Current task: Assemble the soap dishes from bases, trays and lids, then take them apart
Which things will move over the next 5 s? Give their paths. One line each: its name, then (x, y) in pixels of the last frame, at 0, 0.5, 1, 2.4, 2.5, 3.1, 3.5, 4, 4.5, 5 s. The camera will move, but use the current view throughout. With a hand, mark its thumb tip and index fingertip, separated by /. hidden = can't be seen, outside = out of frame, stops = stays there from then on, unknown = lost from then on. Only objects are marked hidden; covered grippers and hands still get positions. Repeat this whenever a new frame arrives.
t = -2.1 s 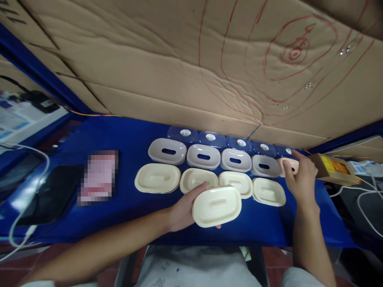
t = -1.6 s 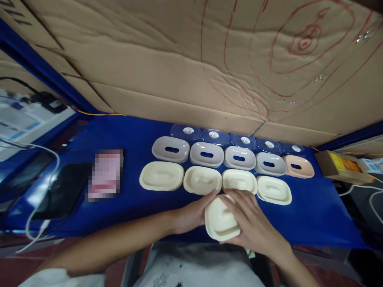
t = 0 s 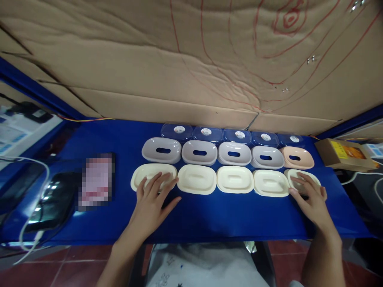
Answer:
grey slotted tray: (162, 150) (162, 150) (162, 150) (165, 151) (164, 151) (157, 176) stops
clear lid with sticker: (177, 132) (177, 132) (177, 132) (177, 132) (177, 132) (177, 132) (177, 132) (178, 133) (164, 140) (155, 175)
left hand: (176, 195)/(178, 180) (187, 196)/(184, 178) (209, 193)/(215, 169) (176, 159)/(172, 138) (177, 159)/(172, 136) (166, 183)/(159, 160) (170, 184)/(164, 162) (180, 144)/(178, 122) (173, 151)/(168, 129) (161, 191)/(160, 161)
right hand: (292, 188)/(291, 180) (291, 183)/(293, 178) (233, 192)/(231, 171) (222, 207)/(217, 206) (222, 207)/(217, 206) (225, 207)/(220, 206) (225, 207)/(221, 206) (223, 206)/(219, 206) (225, 206)/(220, 205) (224, 210)/(219, 210)

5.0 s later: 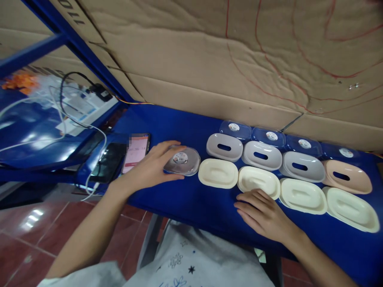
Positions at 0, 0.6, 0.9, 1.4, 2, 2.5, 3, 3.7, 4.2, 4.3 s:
cream soap dish base: (181, 163) (182, 162) (181, 139) (184, 121) (183, 118) stops
cream soap dish base: (218, 173) (218, 173) (218, 173) (218, 173) (218, 173) (218, 173) (218, 173) (218, 172) (206, 161) (206, 161)
grey slotted tray: (181, 162) (182, 160) (181, 138) (184, 119) stops
grey slotted tray: (224, 147) (224, 147) (224, 147) (224, 147) (225, 146) (215, 156) (219, 171) (218, 170) (207, 160) (207, 160)
clear lid with sticker: (181, 159) (181, 158) (182, 135) (185, 117) stops
left hand: (184, 175)/(186, 147) (184, 172)/(185, 148) (184, 147)/(184, 128) (185, 125)/(184, 110) (220, 162)/(223, 140) (211, 170)/(212, 145) (217, 187)/(217, 160) (214, 185)/(219, 162) (206, 170)/(211, 147) (220, 152)/(225, 132)

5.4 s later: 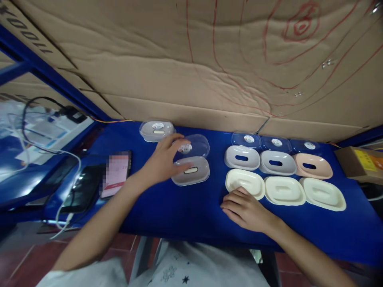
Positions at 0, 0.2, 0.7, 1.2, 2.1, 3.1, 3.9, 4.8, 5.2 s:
cream soap dish base: (191, 171) (191, 171) (193, 169) (194, 168) (193, 150) (186, 137) (183, 134) stops
cream soap dish base: (245, 184) (245, 184) (245, 184) (245, 184) (245, 184) (245, 184) (219, 182) (225, 181) (225, 182)
grey slotted tray: (191, 170) (191, 170) (193, 168) (194, 167) (193, 148) (186, 135) (183, 133) stops
grey slotted tray: (242, 158) (242, 158) (242, 158) (242, 158) (242, 158) (242, 158) (242, 158) (224, 180) (225, 181)
clear lid with sticker: (191, 147) (191, 169) (193, 166) (193, 165) (193, 146) (185, 133) (182, 131) stops
left hand: (192, 163)/(190, 146) (189, 183)/(190, 168) (191, 178)/(193, 164) (193, 178)/(194, 163) (193, 157)/(197, 146) (194, 145)/(201, 135) (211, 196)/(220, 180) (217, 199)/(223, 170) (217, 197)/(224, 173)
right hand: (225, 209)/(221, 209) (224, 209)/(220, 209) (224, 210)/(221, 209) (224, 210)/(221, 210) (223, 209)/(221, 209) (231, 199)/(228, 200) (243, 178)/(238, 168) (231, 199)/(219, 196) (228, 199)/(219, 197)

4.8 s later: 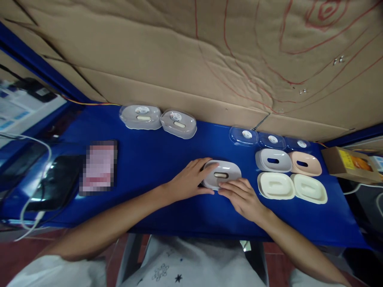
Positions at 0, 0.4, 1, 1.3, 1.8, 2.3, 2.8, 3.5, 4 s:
cream soap dish base: (221, 176) (222, 177) (220, 178) (219, 182) (212, 186) (209, 176) (210, 178) (214, 157) (209, 145)
grey slotted tray: (221, 175) (222, 176) (220, 177) (219, 181) (212, 184) (209, 175) (209, 176) (214, 155) (209, 143)
clear lid with sticker: (244, 136) (244, 136) (244, 137) (226, 149) (229, 151) (210, 174) (211, 174) (215, 152) (210, 140)
left hand: (213, 194)/(220, 165) (213, 192)/(221, 168) (210, 192)/(218, 170) (207, 198)/(219, 169) (198, 199)/(212, 169) (197, 190)/(207, 153) (197, 190)/(208, 157) (200, 173)/(205, 167) (203, 174)/(205, 170)
right hand: (228, 194)/(216, 192) (224, 194)/(216, 192) (237, 155)/(240, 140) (235, 163)/(240, 145) (227, 167)/(233, 152) (220, 190)/(213, 174) (221, 193)/(214, 176) (226, 181)/(227, 184) (216, 185)/(212, 176)

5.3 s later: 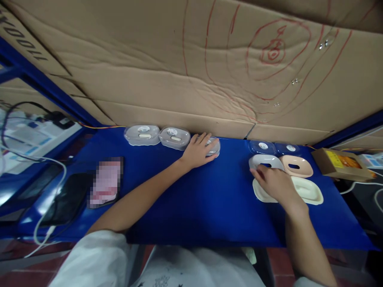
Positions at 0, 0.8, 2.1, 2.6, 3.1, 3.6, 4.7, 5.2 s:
cream soap dish base: (268, 190) (216, 182) (219, 179) (219, 180) (218, 181) (217, 179) (216, 175) (215, 175)
grey slotted tray: (266, 165) (259, 164) (219, 177) (218, 179) (217, 179) (217, 177) (215, 174) (215, 173)
clear lid with sticker: (262, 147) (262, 147) (262, 147) (260, 149) (234, 155) (226, 166) (216, 172) (216, 172)
left hand: (216, 153)/(217, 139) (210, 199)/(220, 183) (214, 194)/(215, 167) (212, 194)/(215, 168) (211, 194)/(216, 167) (209, 194)/(211, 157) (208, 188)/(210, 158) (209, 188)/(210, 159)
right hand: (251, 171)/(257, 176) (249, 171)/(249, 159) (216, 194)/(207, 184) (247, 158)/(252, 146) (236, 168)/(238, 155) (235, 180)/(235, 166) (223, 188)/(220, 173) (222, 188)/(219, 172)

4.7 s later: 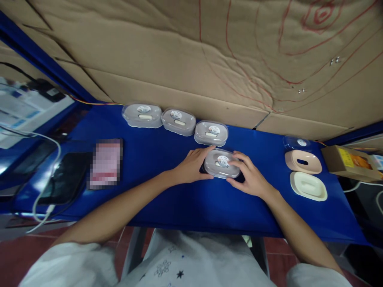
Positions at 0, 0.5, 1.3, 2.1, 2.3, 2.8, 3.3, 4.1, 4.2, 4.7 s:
cream soap dish base: (221, 166) (222, 165) (222, 166) (242, 143) (243, 143) (243, 137) stops
cream soap dish base: (309, 186) (309, 186) (309, 186) (309, 186) (309, 186) (309, 186) (309, 186) (309, 186) (309, 186) (228, 183)
grey slotted tray: (221, 164) (222, 164) (222, 165) (242, 142) (243, 141) (243, 136) stops
peach slotted tray: (303, 162) (303, 162) (303, 162) (303, 162) (303, 162) (303, 162) (303, 162) (270, 163) (265, 163) (266, 166)
clear lid with sticker: (223, 163) (222, 162) (223, 162) (244, 140) (244, 139) (244, 134) stops
left hand: (212, 178)/(216, 148) (213, 178)/(217, 149) (217, 177)/(222, 153) (210, 160)/(211, 145) (205, 150)/(202, 142) (202, 148)/(200, 138) (202, 149)/(199, 139) (216, 189)/(229, 175) (216, 191)/(231, 179) (218, 192)/(224, 179)
right hand: (228, 179)/(227, 164) (228, 179)/(227, 163) (228, 179)/(226, 163) (249, 154)/(251, 140) (248, 153)/(250, 145) (242, 157)/(240, 152) (276, 161)/(280, 166) unknown

